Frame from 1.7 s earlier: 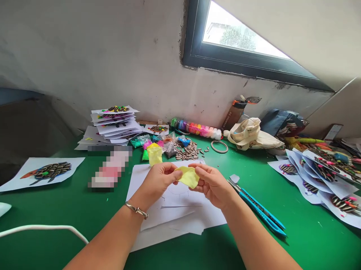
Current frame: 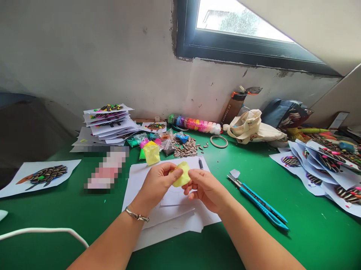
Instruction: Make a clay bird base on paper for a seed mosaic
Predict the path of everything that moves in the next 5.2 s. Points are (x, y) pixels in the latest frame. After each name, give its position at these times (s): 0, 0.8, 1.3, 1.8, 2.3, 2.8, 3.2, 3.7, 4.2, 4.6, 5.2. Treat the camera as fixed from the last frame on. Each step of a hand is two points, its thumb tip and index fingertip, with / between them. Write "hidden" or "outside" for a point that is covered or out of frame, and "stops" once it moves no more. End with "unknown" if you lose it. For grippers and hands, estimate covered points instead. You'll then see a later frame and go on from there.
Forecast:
left hand: (186, 169)/(183, 176) (187, 171)/(183, 184) (186, 169)/(183, 181) (186, 168)/(180, 183) (188, 170)/(182, 183) (186, 169)/(183, 180) (185, 168)/(180, 182) (185, 167)/(180, 180) (184, 166)/(176, 181) (184, 166)/(176, 182) (189, 171)/(188, 175)
right hand: (189, 170)/(184, 179) (186, 174)/(187, 183) (181, 181)/(181, 189) (185, 174)/(189, 188) (189, 171)/(193, 185) (184, 178)/(184, 189) (183, 177)/(182, 185) (184, 175)/(184, 182) (178, 181)/(179, 188) (175, 185)/(178, 195) (194, 167)/(191, 172)

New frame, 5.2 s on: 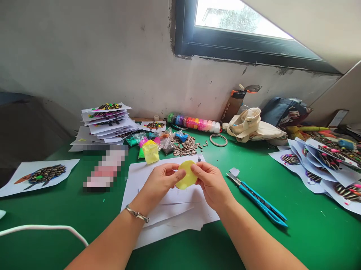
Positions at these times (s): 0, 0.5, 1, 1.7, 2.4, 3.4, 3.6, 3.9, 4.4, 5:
flattened yellow clay piece: (187, 175) (189, 177) (189, 174) (178, 180) (176, 184) (175, 187) stops
left hand: (188, 169)/(187, 174) (188, 176)/(185, 168) (186, 173)/(182, 163) (170, 179)/(171, 175) (165, 180)/(168, 178) (162, 183)/(165, 182) (163, 181)/(164, 180) (160, 182)/(161, 184) (160, 183)/(161, 183) (163, 193)/(167, 187)
right hand: (193, 166)/(190, 171) (191, 169)/(189, 169) (192, 167)/(190, 169) (185, 174)/(187, 182) (182, 175)/(184, 185) (183, 179)/(185, 186) stops

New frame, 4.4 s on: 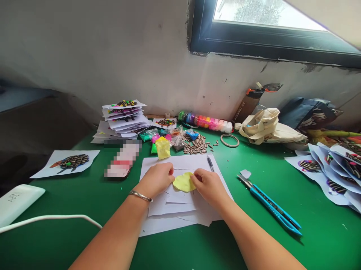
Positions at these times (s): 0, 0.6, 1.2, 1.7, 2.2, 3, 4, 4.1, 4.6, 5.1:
left hand: (171, 177)/(171, 177) (174, 187)/(178, 181) (175, 201)/(178, 183) (176, 204)/(179, 187) stops
right hand: (193, 175)/(195, 183) (193, 175)/(195, 183) (193, 175)/(195, 183) (192, 174)/(196, 183) (195, 175)/(198, 182) (200, 193)/(193, 185) (200, 193)/(194, 181) (199, 192)/(194, 182) (195, 191)/(195, 181) (193, 191)/(195, 180)

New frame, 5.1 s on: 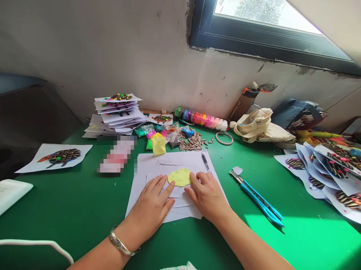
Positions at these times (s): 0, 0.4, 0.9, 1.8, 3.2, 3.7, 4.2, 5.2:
right hand: (187, 187)/(189, 176) (187, 184)/(187, 167) (188, 183)/(189, 176) (191, 184)/(191, 174) (177, 182)/(178, 173) (180, 180)/(180, 171) (180, 181)/(179, 170) (174, 186)/(174, 173)

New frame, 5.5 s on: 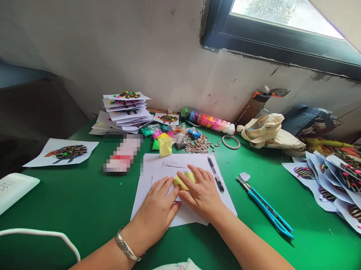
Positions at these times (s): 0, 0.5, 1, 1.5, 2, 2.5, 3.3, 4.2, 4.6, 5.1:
right hand: (180, 190)/(178, 175) (179, 192)/(176, 177) (179, 191)/(176, 177) (182, 188)/(180, 174) (184, 185)/(182, 175) (184, 184)/(182, 175) (182, 185)/(180, 172) (190, 184)/(190, 167) (189, 184)/(187, 170) (197, 183)/(191, 173)

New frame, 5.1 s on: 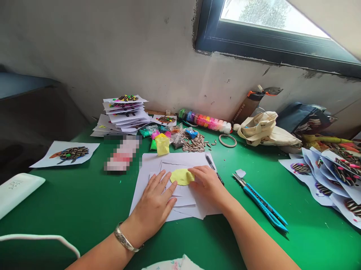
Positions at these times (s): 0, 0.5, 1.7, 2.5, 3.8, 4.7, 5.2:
left hand: (173, 197)/(179, 183) (181, 208)/(185, 188) unknown

